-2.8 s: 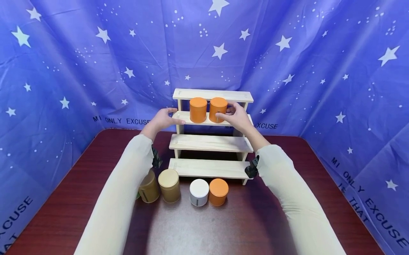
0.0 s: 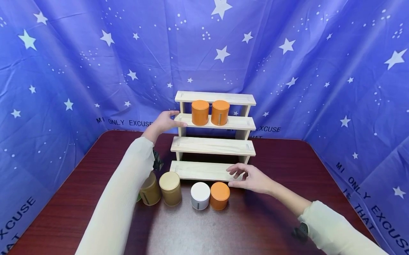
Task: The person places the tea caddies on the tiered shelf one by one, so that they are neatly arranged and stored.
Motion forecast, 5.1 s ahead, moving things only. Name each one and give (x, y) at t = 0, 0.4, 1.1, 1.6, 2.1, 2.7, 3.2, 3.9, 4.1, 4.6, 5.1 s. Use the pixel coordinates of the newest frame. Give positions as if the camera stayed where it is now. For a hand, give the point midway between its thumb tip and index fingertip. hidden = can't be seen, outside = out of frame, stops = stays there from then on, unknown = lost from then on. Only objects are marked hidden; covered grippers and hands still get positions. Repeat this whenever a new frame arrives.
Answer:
orange tea caddy: (220, 196) (220, 196) (220, 196) (220, 196) (220, 196) (222, 195) (227, 190) (230, 187) (232, 185) (236, 179) (240, 170)
right hand: (231, 178) (230, 188) (228, 194) (225, 195) (223, 197) (225, 196) (230, 190) (234, 188) (236, 185) (240, 179) (244, 171)

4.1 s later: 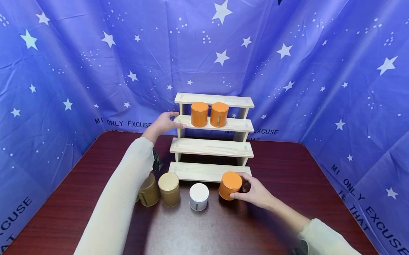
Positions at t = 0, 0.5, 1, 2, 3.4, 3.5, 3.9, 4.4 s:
orange tea caddy: (230, 186) (235, 180) (238, 171) (244, 149) (244, 116) (243, 115) (240, 114) (239, 114)
right hand: (234, 186) (238, 180) (242, 172) (249, 149) (249, 115) (248, 114) (244, 112) (244, 112)

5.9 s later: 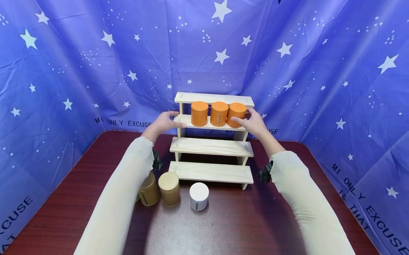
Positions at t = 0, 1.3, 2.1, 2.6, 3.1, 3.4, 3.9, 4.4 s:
right hand: (241, 113) (244, 125) (236, 137) (228, 148) (220, 161) (216, 170) (211, 185) (208, 190)

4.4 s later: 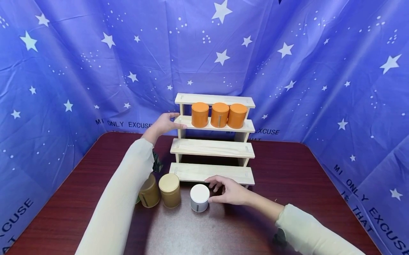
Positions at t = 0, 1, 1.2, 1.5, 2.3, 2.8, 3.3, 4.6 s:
white tea caddy: (199, 198) (199, 198) (199, 198) (200, 198) (201, 196) (205, 194) (210, 189) (221, 170)
right hand: (209, 192) (204, 198) (204, 198) (202, 199) (203, 197) (207, 194) (212, 189) (225, 171)

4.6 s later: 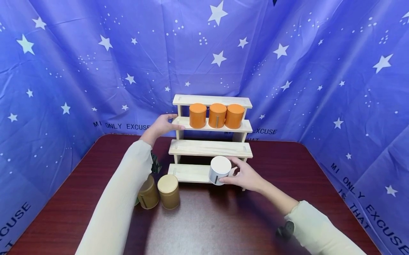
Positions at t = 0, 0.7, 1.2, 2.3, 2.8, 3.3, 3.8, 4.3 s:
white tea caddy: (220, 170) (228, 158) (233, 148) (237, 142) stops
right hand: (223, 171) (233, 157) (237, 148) (241, 140) (240, 142) (242, 141) (247, 149) (247, 151)

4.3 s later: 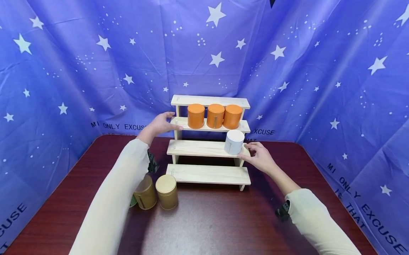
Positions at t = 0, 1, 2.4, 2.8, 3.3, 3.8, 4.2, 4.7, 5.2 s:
green tea caddy: (132, 200) (132, 200) (132, 200) (132, 200) (132, 200) (123, 189) (122, 188) (117, 177) (115, 164)
left hand: (181, 120) (165, 125) (129, 165) (129, 177) (130, 183) (131, 186) (129, 188) (121, 175) (118, 160)

